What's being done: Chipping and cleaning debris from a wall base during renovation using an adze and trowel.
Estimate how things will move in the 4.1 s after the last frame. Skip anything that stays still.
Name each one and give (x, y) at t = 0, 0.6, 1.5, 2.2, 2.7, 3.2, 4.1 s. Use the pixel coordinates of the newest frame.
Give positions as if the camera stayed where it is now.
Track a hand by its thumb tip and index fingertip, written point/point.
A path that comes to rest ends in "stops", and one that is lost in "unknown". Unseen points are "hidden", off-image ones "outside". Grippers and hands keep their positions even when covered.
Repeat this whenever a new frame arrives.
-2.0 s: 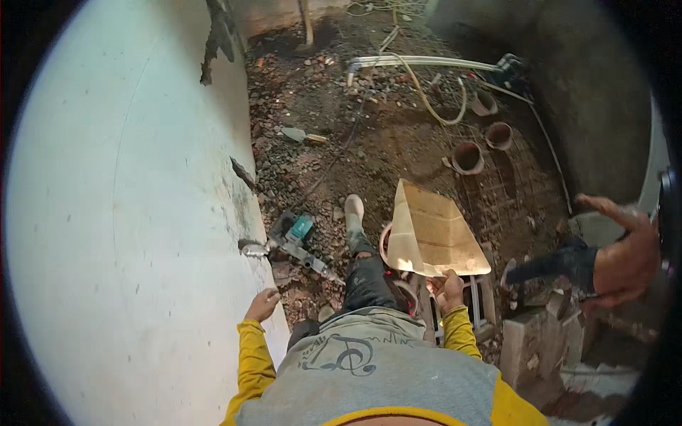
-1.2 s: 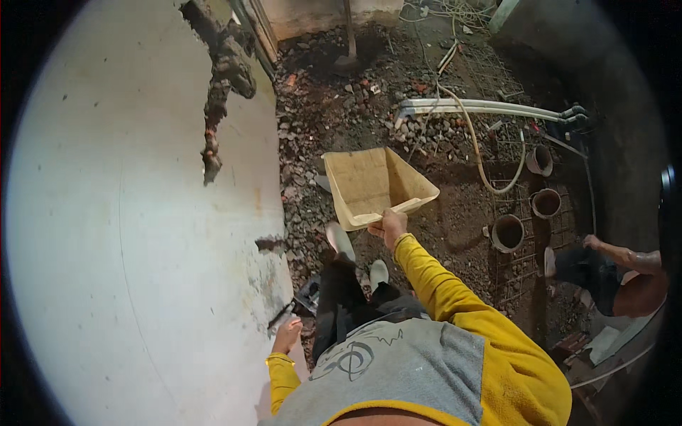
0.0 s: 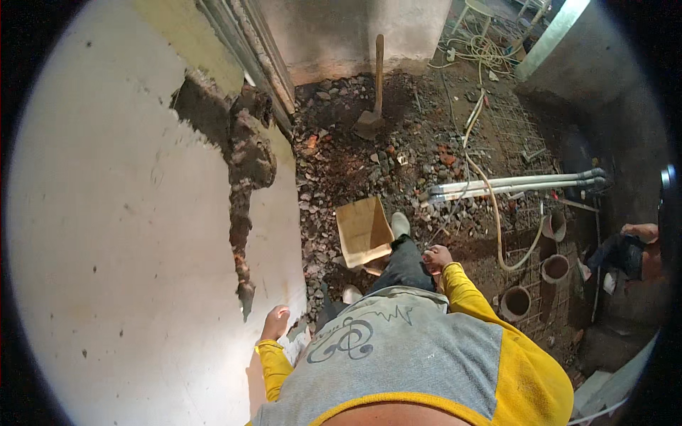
wooden-handled hoe: (378, 94) (378, 94) (378, 94) (368, 111) (373, 150) (392, 142) (391, 161)
left hand: (289, 311)/(288, 306) (311, 273)/(311, 272) (320, 108)/(324, 114) (382, 79)/(379, 76) (364, 142)/(360, 150) (341, 132)/(342, 131) (371, 207)/(367, 208)
right hand: (427, 251)/(428, 252) (441, 170)/(440, 172) (432, 222)/(432, 226) (399, 109)/(398, 116) (365, 124)/(366, 126) (384, 105)/(383, 107) (366, 140)/(370, 139)

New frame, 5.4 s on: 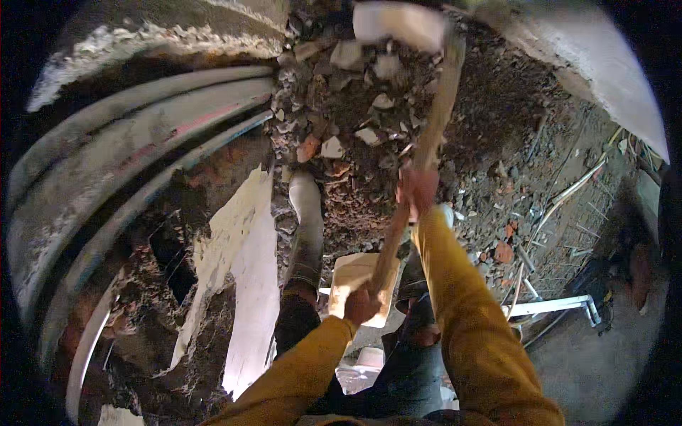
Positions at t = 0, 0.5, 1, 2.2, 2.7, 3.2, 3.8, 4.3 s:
wooden-handled hoe: (423, 160) (418, 182) (417, 208) (403, 200) (377, 205) (373, 264) (379, 287) (396, 290)
left hand: (380, 302)/(373, 284) (378, 331)/(371, 325) (390, 360)/(392, 350) (389, 398)/(386, 391) (382, 400)/(374, 387) (377, 422)/(363, 412) (389, 424)/(380, 417) (425, 420)/(416, 415)
right hand: (406, 166)/(407, 172) (393, 217)/(399, 213) (400, 232)/(406, 231) (381, 245)/(403, 224) (370, 210)/(384, 198) (358, 227)/(360, 244) (347, 237)/(357, 237) (364, 240)/(369, 236)

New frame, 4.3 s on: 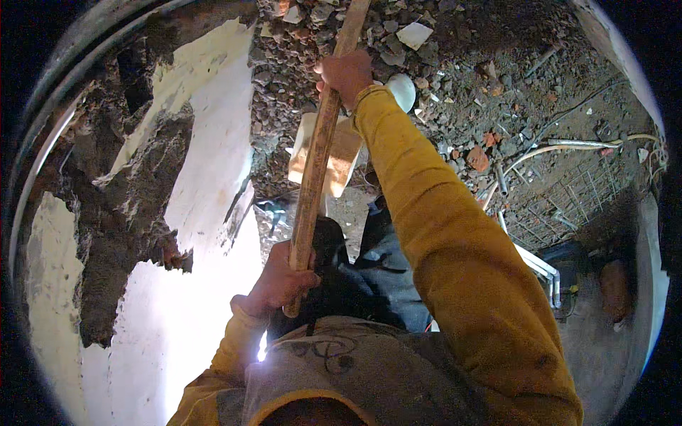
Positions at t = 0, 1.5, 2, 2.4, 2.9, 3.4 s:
yellowish plastic scoop bin: (332, 155) (336, 143) (308, 165) (325, 153) (305, 162) (305, 162)
wooden-handled hoe: (326, 122) (408, 82) (393, 89) (395, 92) (358, 141) (310, 145)
left hand: (317, 280)/(308, 269) (324, 175)/(323, 170) (306, 197)/(308, 198) (320, 187)/(320, 183) (304, 197)/(316, 186) (300, 235)/(302, 224)
right hand: (314, 77)/(320, 74) (361, 32)/(358, 45) (350, 42)/(349, 53) (354, 40)/(353, 53) (327, 85)/(333, 88) (317, 81)/(321, 84)

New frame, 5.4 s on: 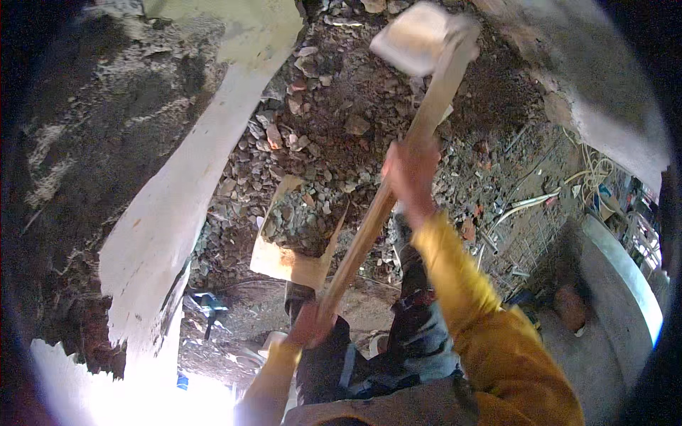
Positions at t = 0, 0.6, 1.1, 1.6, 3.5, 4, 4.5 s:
wooden-handled hoe: (405, 165) (419, 152) (428, 168) (434, 173) (412, 162) (363, 211) (375, 242)
left hand: (335, 318)/(332, 307) (371, 285)/(367, 269) (370, 299)/(367, 284) (389, 289)/(388, 272) (378, 292)/(373, 279) (340, 367)/(336, 362) (302, 388)/(299, 372)
right hand: (399, 143)/(405, 148) (416, 114)/(422, 111) (428, 124)/(432, 128) (441, 106)/(444, 111) (413, 105)/(416, 107) (361, 175)/(363, 179) (361, 256)/(375, 247)

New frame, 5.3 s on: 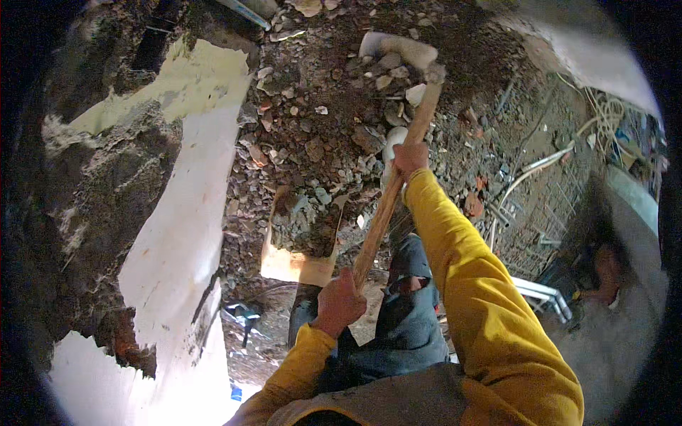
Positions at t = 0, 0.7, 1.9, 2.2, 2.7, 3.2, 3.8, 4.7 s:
wooden-handled hoe: (396, 176) (335, 264) (373, 247) (422, 205) (364, 233) (325, 294) (317, 207) (325, 230)
left hand: (360, 296)/(348, 278) (291, 406)/(284, 396) (291, 372)/(285, 361) (365, 287)/(359, 272) (321, 334)/(310, 319) (284, 406)/(282, 401) (333, 332)/(323, 318) (333, 352)/(328, 338)
right hand: (392, 155)/(399, 154) (316, 287)/(333, 277) (348, 256)/(368, 248) (430, 164)/(434, 171) (369, 196)/(376, 205) (306, 307)/(325, 299) (312, 195)/(315, 187) (316, 221)/(329, 211)

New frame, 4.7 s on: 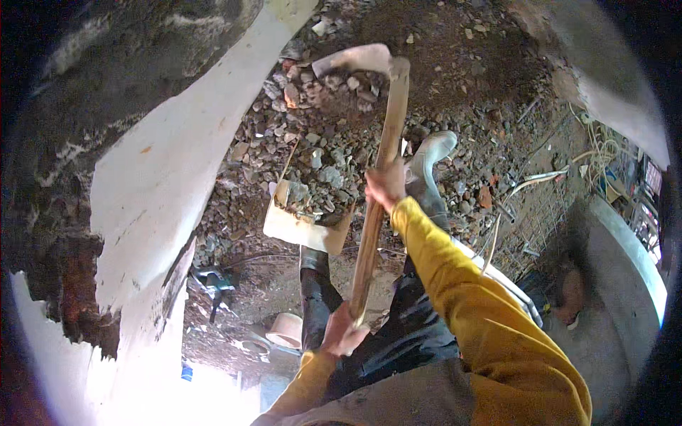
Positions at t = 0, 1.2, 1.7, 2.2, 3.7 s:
wooden-handled hoe: (382, 181) (340, 266) (488, 195) (470, 192) (425, 169)
left hand: (361, 325)/(356, 308) (286, 412)/(276, 400) (394, 283)/(395, 262) (420, 298)/(414, 281) (376, 235)/(372, 228)
right hand: (370, 171)/(385, 164) (316, 290)/(330, 277) (495, 172)/(499, 176) (469, 162)/(479, 171) (428, 138)/(424, 143)

